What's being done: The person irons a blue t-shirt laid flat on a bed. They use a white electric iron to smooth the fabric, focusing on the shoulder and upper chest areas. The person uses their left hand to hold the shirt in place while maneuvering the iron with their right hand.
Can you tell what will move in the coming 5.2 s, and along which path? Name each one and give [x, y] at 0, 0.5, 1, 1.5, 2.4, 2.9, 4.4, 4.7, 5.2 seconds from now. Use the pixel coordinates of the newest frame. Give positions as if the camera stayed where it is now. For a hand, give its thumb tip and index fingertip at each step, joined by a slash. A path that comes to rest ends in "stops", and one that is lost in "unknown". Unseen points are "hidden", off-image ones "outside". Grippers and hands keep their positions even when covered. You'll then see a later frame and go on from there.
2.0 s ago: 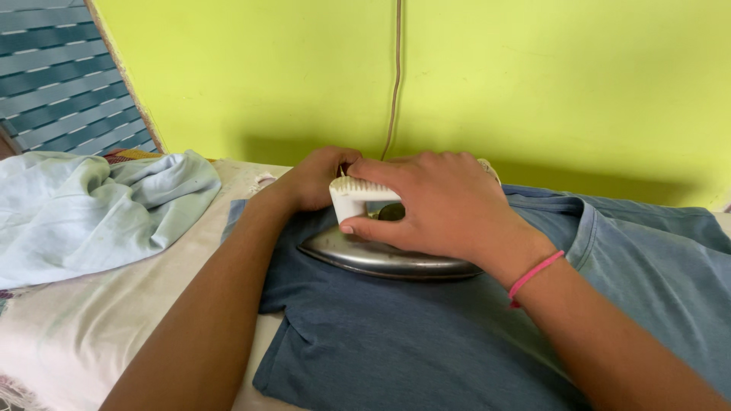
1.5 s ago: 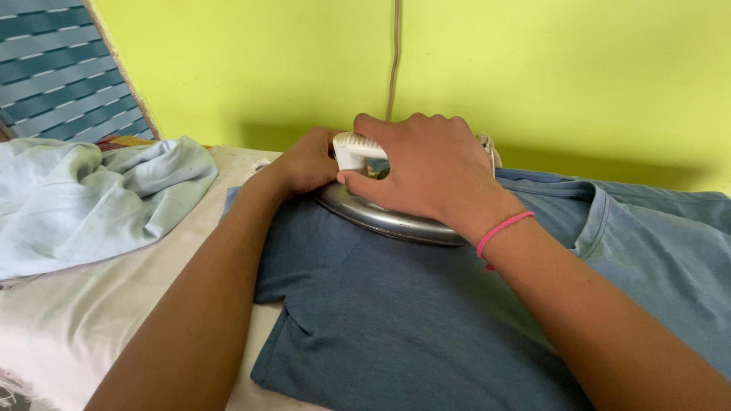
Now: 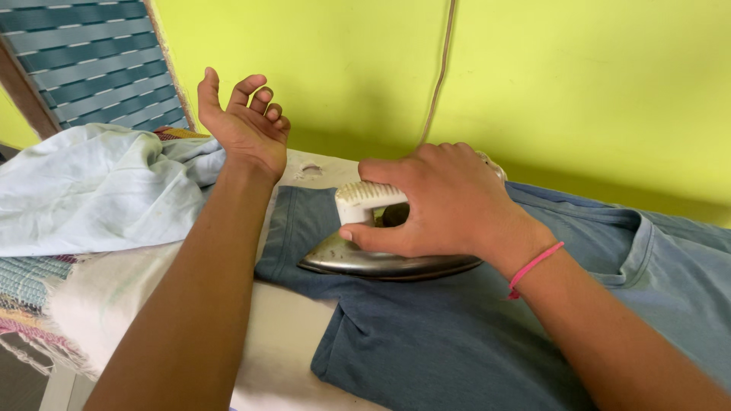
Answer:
white and steel electric iron: [391, 231] [380, 200] [356, 229] [351, 208] [393, 222] [410, 222] [432, 243] [435, 236] [429, 230]
blue V-neck t-shirt: [548, 342] [548, 342] [548, 342] [548, 342] [569, 339] [554, 336] [553, 332] [546, 331] [547, 331]
left hand: [207, 72]/[258, 83] [216, 62]/[265, 84] [214, 68]/[263, 87] [224, 70]/[274, 90] [364, 186]/[357, 167] [364, 194]/[361, 186] [391, 178]/[362, 175] [381, 174]/[356, 172] [381, 168]/[351, 164]
right hand: [347, 236]/[372, 191] [327, 174]/[364, 153] [310, 231]/[339, 194] [288, 186]/[329, 157] [355, 224]/[380, 185] [371, 225]/[390, 189] [404, 258]/[426, 202] [401, 250]/[429, 189] [395, 241]/[424, 187]

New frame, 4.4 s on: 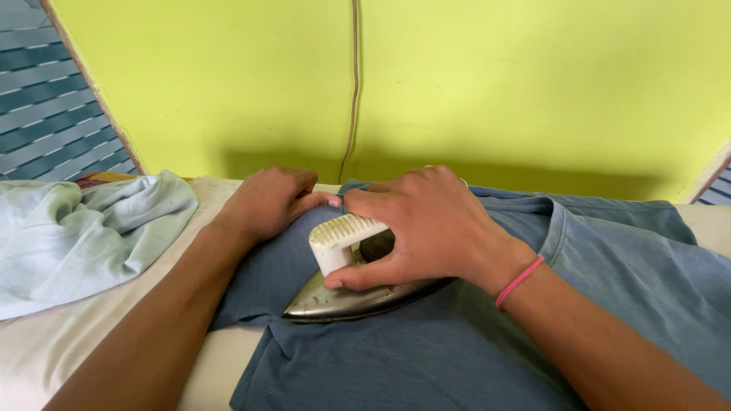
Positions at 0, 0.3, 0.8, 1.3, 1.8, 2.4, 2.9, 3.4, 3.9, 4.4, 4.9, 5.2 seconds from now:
white and steel electric iron: [370, 263] [371, 255] [367, 249] [371, 233] [367, 247] [353, 279] [378, 230] [378, 231] [397, 214] [405, 208] [487, 128] [511, 124]
blue V-neck t-shirt: [497, 337] [491, 336] [490, 336] [492, 337] [489, 337] [491, 342] [489, 339] [489, 337] [483, 331] [485, 329] [485, 329] [497, 326]
left hand: [333, 198]/[305, 197] [322, 194]/[298, 195] [321, 189]/[293, 188] [307, 193]/[291, 204] [315, 191]/[286, 199] [316, 192]/[285, 203] [313, 192]/[288, 202] [317, 198]/[284, 203] [316, 202]/[279, 205] [316, 195]/[308, 190] [402, 108]/[420, 139] [476, 195]/[454, 187]
right hand: [339, 284]/[361, 220] [335, 276]/[361, 207] [330, 266]/[360, 205] [324, 246]/[365, 181] [326, 263]/[360, 196] [322, 304]/[360, 236] [330, 235]/[377, 186] [333, 240]/[376, 188] [345, 215]/[388, 175] [348, 204]/[399, 170] [472, 90]/[530, 113] [499, 84]/[564, 108]

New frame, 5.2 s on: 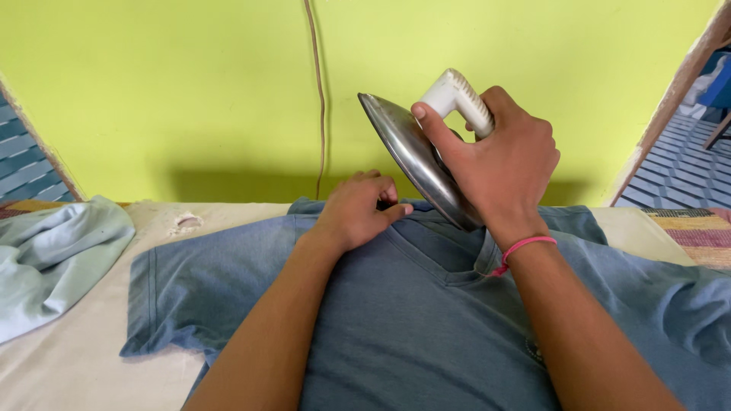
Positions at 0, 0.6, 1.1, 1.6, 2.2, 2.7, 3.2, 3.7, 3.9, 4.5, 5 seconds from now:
white and steel electric iron: [432, 148] [463, 144] [467, 145] [470, 142] [501, 145] [659, 144] outside outside outside outside [658, 142]
blue V-neck t-shirt: [428, 337] [425, 332] [423, 329] [434, 332] [432, 324] [425, 311] [403, 314] [413, 303] [414, 298] [410, 298] [400, 306]
left hand: [410, 212]/[390, 205] [377, 235]/[382, 226] [370, 204]/[363, 206] [416, 219]/[406, 198] [405, 205]/[398, 201] [453, 204]/[440, 195] [613, 262]/[586, 245] [605, 208]/[594, 202] [617, 199]/[625, 179] [546, 213]/[533, 196] [442, 210]/[438, 204]
right hand: [418, 113]/[475, 134] [457, 98]/[504, 124] [462, 99]/[506, 122] [464, 97]/[514, 123] [487, 107]/[548, 124] [711, 95]/[691, 123] outside outside outside outside outside/[685, 136]

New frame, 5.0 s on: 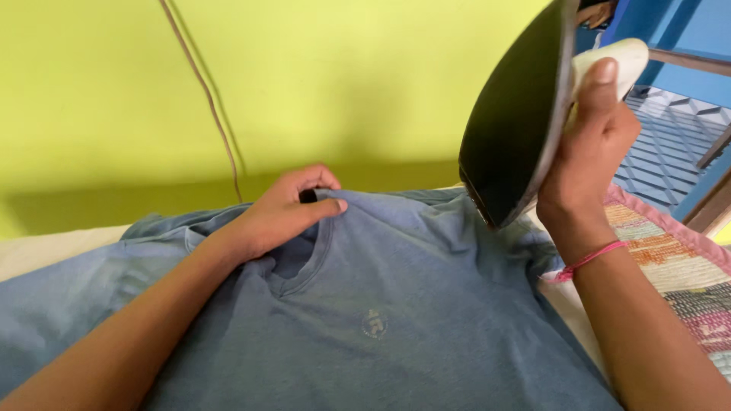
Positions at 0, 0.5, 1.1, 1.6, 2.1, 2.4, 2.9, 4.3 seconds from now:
white and steel electric iron: [537, 114] [402, 274] [392, 244] [404, 253] [382, 279] [392, 225] [388, 277] [423, 248]
blue V-neck t-shirt: [297, 337] [306, 342] [296, 359] [306, 343] [293, 354] [296, 357] [288, 361] [303, 351]
left hand: [342, 209]/[339, 202] [338, 198]/[322, 173] [323, 232]/[334, 207] [307, 223]/[310, 197] [303, 216]/[295, 220] [307, 226]/[294, 236] [335, 250]/[323, 242] [336, 252]/[336, 222]
right hand: [610, 70]/[559, 106] [383, 281]/[434, 230] [350, 246]/[400, 194] [374, 259]/[416, 207] [364, 289]/[392, 225] [360, 225]/[403, 182] [373, 286]/[403, 223] [413, 252]/[440, 196]

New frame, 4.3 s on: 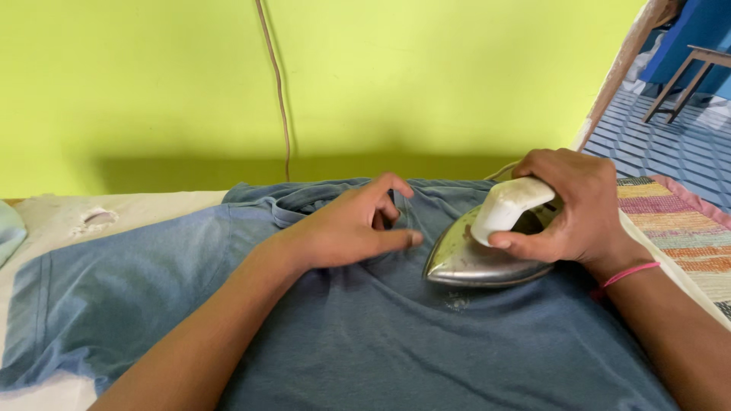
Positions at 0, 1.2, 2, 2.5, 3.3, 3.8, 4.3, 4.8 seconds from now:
white and steel electric iron: [497, 235] [463, 246] [448, 247] [444, 249] [501, 223] [446, 265] [457, 241] [439, 234]
blue V-neck t-shirt: [371, 317] [358, 322] [346, 322] [341, 323] [366, 320] [358, 323] [358, 322] [343, 322]
left hand: [412, 229]/[408, 203] [396, 232]/[386, 200] [326, 214]/[310, 196] [347, 199]/[314, 202] [414, 199]/[427, 175] [400, 210]/[390, 177] [383, 239]/[377, 208] [355, 220]/[351, 196]
right hand: [489, 237]/[518, 188] [436, 251]/[489, 206] [431, 250]/[481, 201] [431, 249]/[486, 204] [489, 214]/[540, 171] [423, 273]/[470, 217] [424, 242]/[474, 200] [399, 230]/[444, 195]

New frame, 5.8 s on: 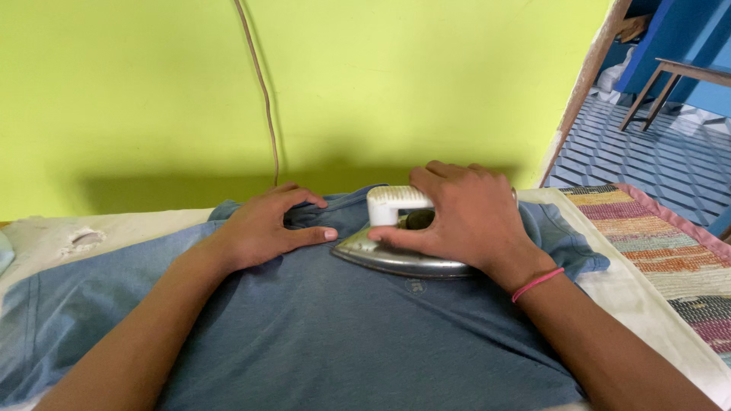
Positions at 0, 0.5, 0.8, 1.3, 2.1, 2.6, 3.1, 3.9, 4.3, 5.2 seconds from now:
white and steel electric iron: [413, 235] [427, 230] [405, 262] [416, 242] [405, 284] [411, 245] [410, 260] [411, 235] [411, 255] [404, 232]
left hand: [333, 239]/[321, 210] [334, 237]/[323, 209] [332, 235]/[321, 208] [333, 234]/[322, 208] [335, 234]/[322, 207] [300, 251]/[309, 224] [293, 217]/[291, 218] [328, 241]/[314, 229] [336, 219]/[320, 211] [275, 214]/[254, 202]
right hand: [375, 237]/[420, 193] [394, 231]/[441, 193] [377, 273]/[416, 217] [384, 248]/[428, 202] [395, 292]/[417, 229] [382, 254]/[419, 206] [388, 268]/[422, 217] [384, 239]/[420, 193] [390, 259]/[428, 208] [372, 233]/[411, 189]

